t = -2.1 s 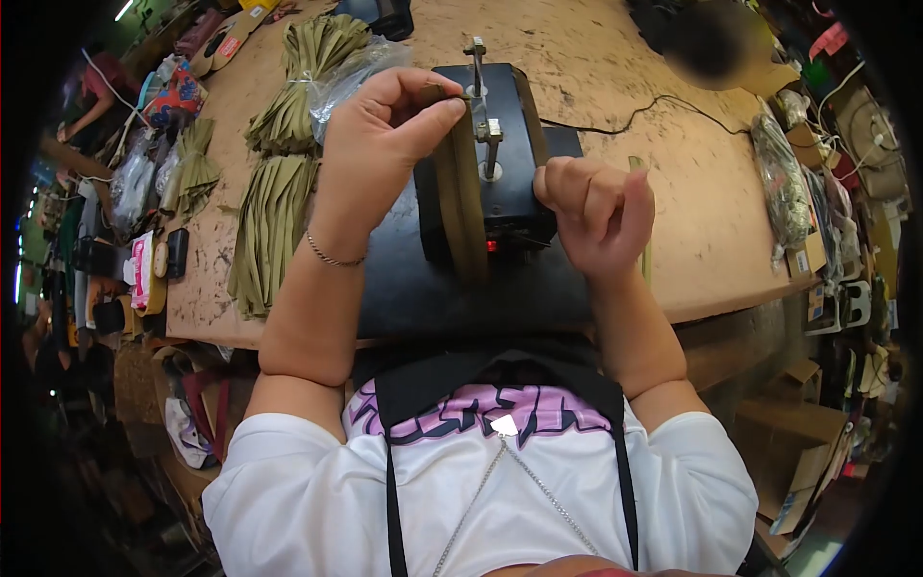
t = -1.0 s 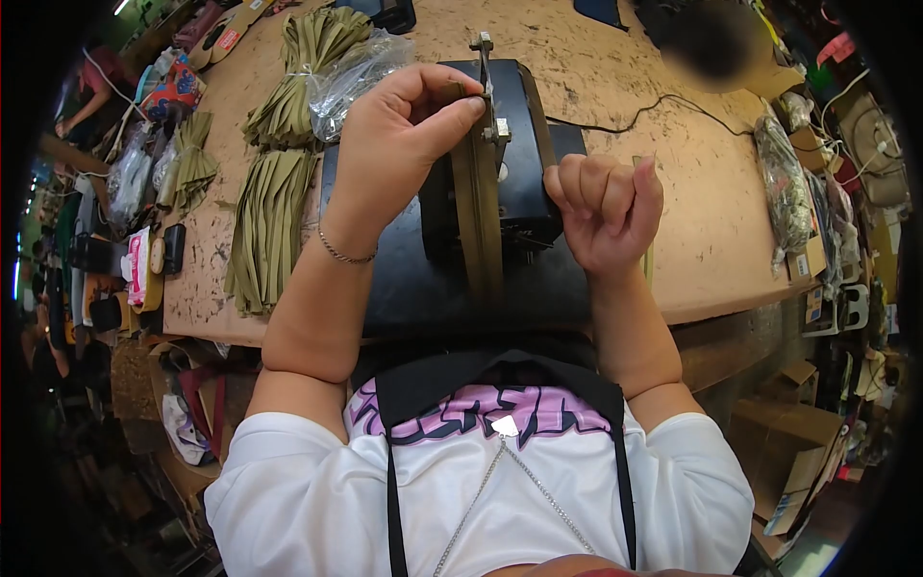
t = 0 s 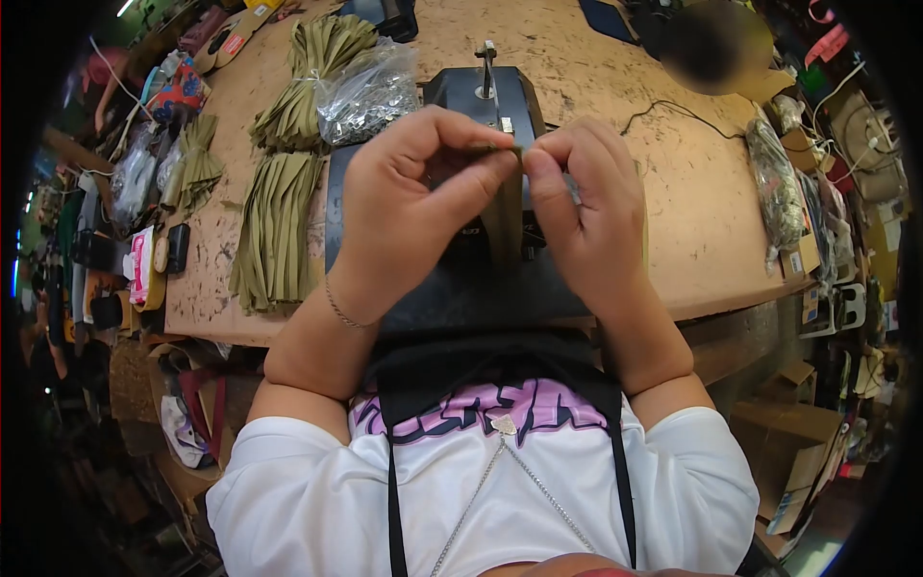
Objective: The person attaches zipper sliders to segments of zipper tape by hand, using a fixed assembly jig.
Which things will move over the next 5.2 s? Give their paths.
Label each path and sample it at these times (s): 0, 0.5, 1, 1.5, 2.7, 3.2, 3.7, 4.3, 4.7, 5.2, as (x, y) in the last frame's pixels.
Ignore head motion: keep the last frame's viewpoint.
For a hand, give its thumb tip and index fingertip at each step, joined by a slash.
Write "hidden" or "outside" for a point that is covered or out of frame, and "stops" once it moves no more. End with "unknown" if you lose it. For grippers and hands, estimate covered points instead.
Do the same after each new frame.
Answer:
olive green zipper tape segment: (505, 213) (484, 188) (486, 190) (485, 231) (507, 274) (503, 270) (502, 264) (527, 212) (528, 187) (518, 188)
left hand: (502, 166)/(499, 144) (480, 96)/(483, 85) (475, 98)/(478, 83) (484, 184)/(485, 159) (485, 239)/(505, 198) (456, 226)/(486, 218) (493, 231)/(500, 226) (513, 195)/(513, 181) (473, 165)/(454, 163) (447, 153)/(427, 152)
right hand: (531, 159)/(546, 166) (528, 181)/(544, 200) (530, 183)/(545, 200) (511, 188)/(541, 167) (506, 227)/(508, 235) (504, 235)/(508, 237) (517, 230)/(523, 208) (540, 201)/(542, 175) (523, 105)/(524, 92) (508, 92)/(506, 83)

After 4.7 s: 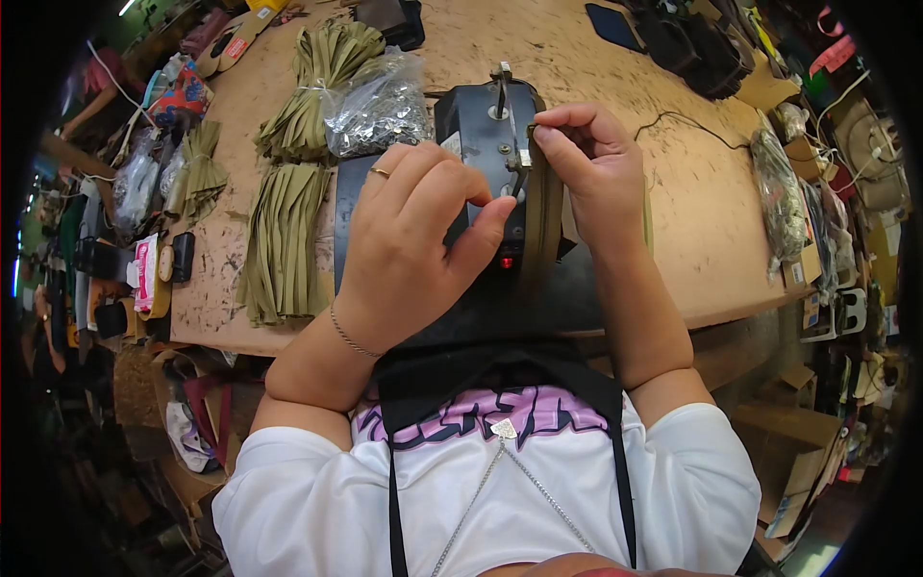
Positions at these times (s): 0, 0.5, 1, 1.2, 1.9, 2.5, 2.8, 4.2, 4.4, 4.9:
olive green zipper tape segment: (542, 216) (514, 217) (532, 219) (538, 223) (523, 213) (534, 230) (579, 290) (548, 355) (548, 210) (522, 181)
left hand: (492, 201)/(474, 200) (465, 186)/(445, 185) (521, 134)/(513, 125) (518, 135)/(504, 140) (474, 131)/(449, 152) (522, 145)/(515, 129) (552, 193)/(534, 201) (511, 242)/(468, 174) (454, 188)/(435, 133) (445, 174)/(441, 164)
right hand: (540, 133)/(541, 119) (525, 119)/(523, 109) (551, 134)/(555, 120) (552, 138)/(562, 123) (531, 112)/(528, 102) (562, 139)/(565, 121) (596, 202)/(606, 188) (567, 211)/(563, 188) (566, 124)/(560, 107) (527, 119)/(521, 105)

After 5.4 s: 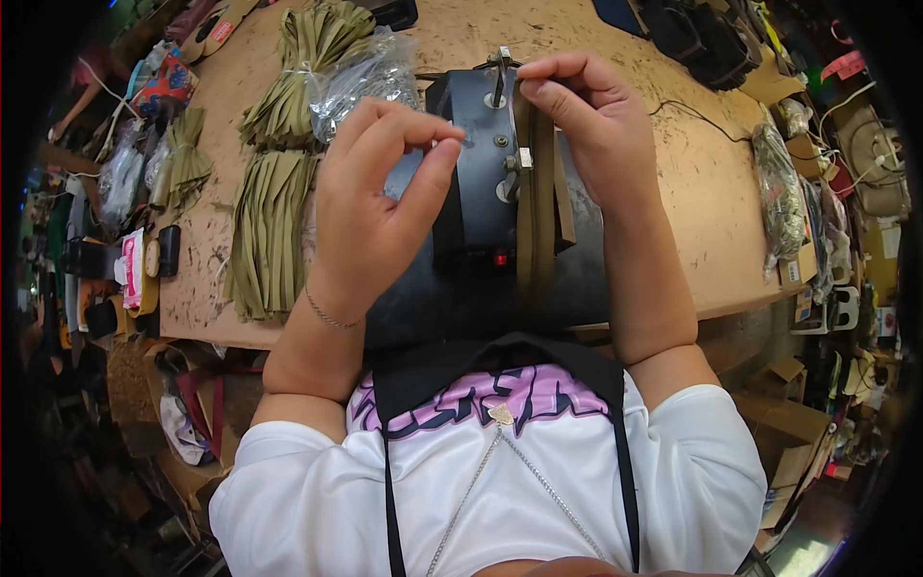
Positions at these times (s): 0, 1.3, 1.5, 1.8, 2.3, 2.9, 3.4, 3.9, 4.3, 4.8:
olive green zipper tape segment: (535, 202) (558, 263) (619, 245) (640, 243) (652, 252) stops
olive green zipper tape segment: hidden hidden hidden hidden (349, 184) (510, 284) (528, 323) (525, 321) (545, 299) (523, 319)
left hand: (445, 150)/(447, 135) (538, 232)/(534, 218) (424, 187)/(413, 175) (300, 207)/(288, 212) (353, 224)/(341, 227) (488, 265)/(494, 233) (495, 299)/(496, 283) (528, 304)/(523, 292) (536, 306)/(536, 299) (528, 290)/(525, 283)
right hand: (535, 87)/(526, 72) (551, 269)/(552, 223) (621, 257)/(620, 241) (645, 211)/(647, 214) (671, 207)/(665, 181) (519, 325)/(534, 220) (538, 289)/(534, 272) (561, 292)/(550, 297) (563, 302)/(567, 290) (548, 295)/(558, 285)

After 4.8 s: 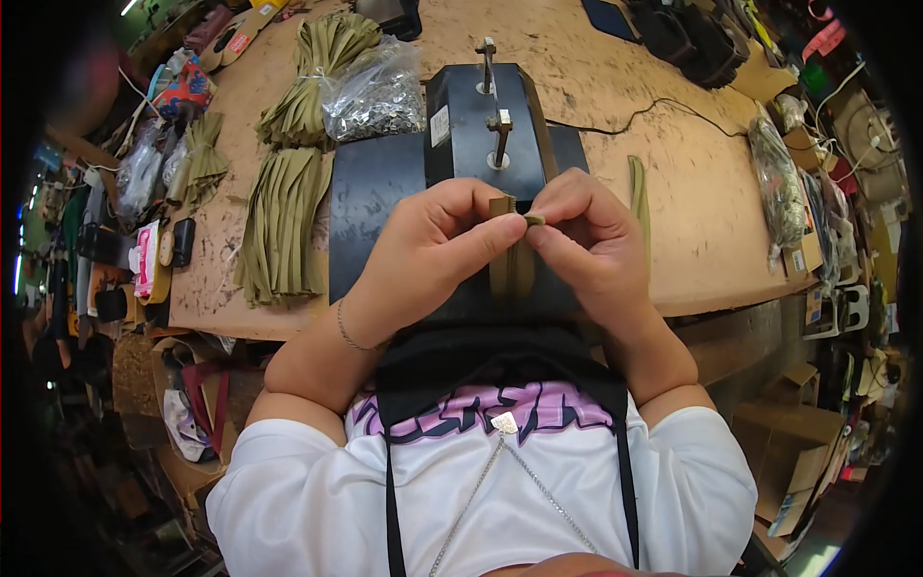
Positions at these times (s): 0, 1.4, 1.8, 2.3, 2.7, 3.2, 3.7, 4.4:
olive green zipper tape segment: (509, 260) (491, 276) (488, 251) (472, 176) (483, 172) (493, 195) (481, 174) (481, 165)
left hand: (512, 229)/(510, 227) (495, 257)/(500, 228) (490, 210)/(494, 183) (473, 102)/(475, 90) (481, 98)/(483, 85) (492, 143)/(491, 125) (472, 116)/(477, 99) (477, 84)/(480, 73)
right hand: (532, 236)/(540, 224) (529, 255)/(525, 242) (521, 208)/(527, 204) (529, 208)/(538, 223) (529, 208)/(538, 223) (513, 151)/(523, 137) (513, 163)/(533, 182) (515, 196)/(546, 216)

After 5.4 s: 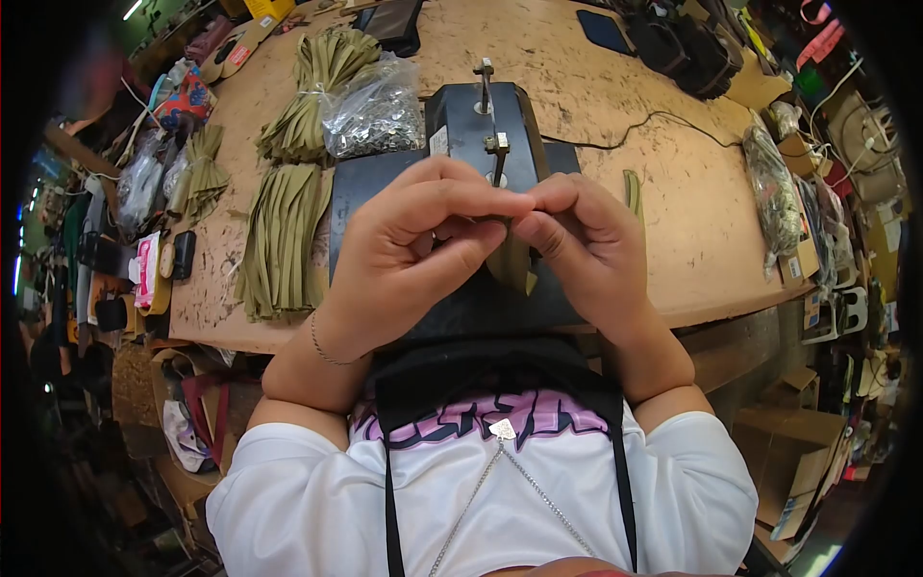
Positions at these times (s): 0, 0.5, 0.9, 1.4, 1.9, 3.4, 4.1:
olive green zipper tape segment: (512, 257) (519, 282) (517, 289) (510, 293) (512, 274) (522, 191) (534, 193)
left hand: (491, 238)/(513, 215) (483, 236)/(508, 213) (483, 239)/(501, 222) (504, 247)/(504, 244) (505, 243)/(493, 237) (459, 208)/(445, 201) (517, 139)/(516, 129)
right hand: (519, 224)/(516, 211) (526, 225)/(521, 228) (517, 240)/(523, 237) (513, 264)/(529, 231) (516, 266)/(529, 216) (505, 111)/(503, 103) (546, 138)/(550, 121)

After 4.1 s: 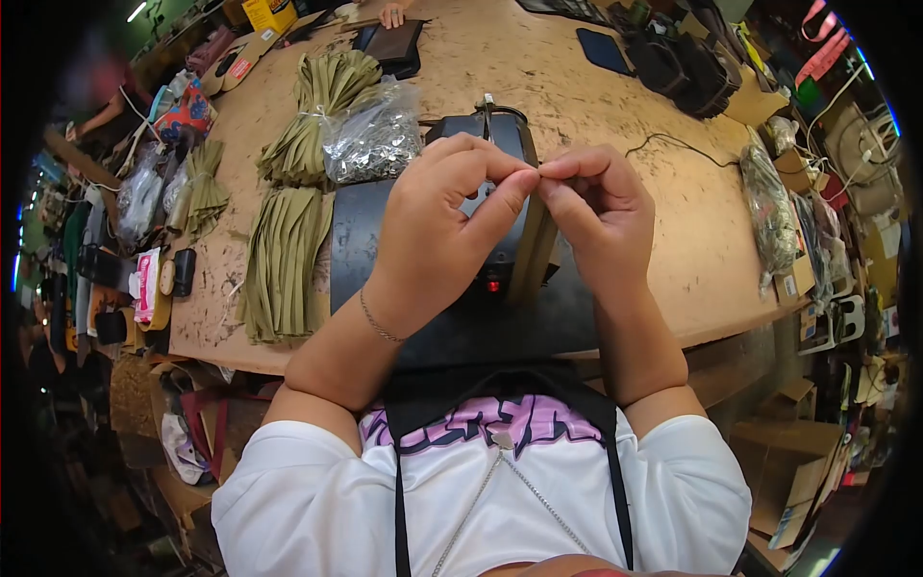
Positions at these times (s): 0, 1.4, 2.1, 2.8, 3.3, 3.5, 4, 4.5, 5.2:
olive green zipper tape segment: (535, 242) (450, 235) (546, 310) (533, 302) (627, 280) (621, 271) (625, 280) stops
olive green zipper tape segment: hidden hidden hidden hidden hidden hidden hidden (500, 308) (497, 327)
left hand: (519, 189)/(519, 177) (475, 183)/(457, 188) (530, 245)/(518, 239) (528, 242)/(518, 243) (318, 238)/(302, 236) (305, 250)/(289, 254) (287, 239)/(275, 247) (456, 352)/(451, 328) (477, 334)/(469, 317)
right hand: (548, 187)/(552, 170) (533, 156)/(536, 141) (558, 250)/(562, 230) (538, 275)/(539, 240) (639, 239)/(638, 233) (626, 233)/(631, 234) (629, 232)/(638, 231) (513, 381)/(485, 314) (502, 367)/(539, 355)

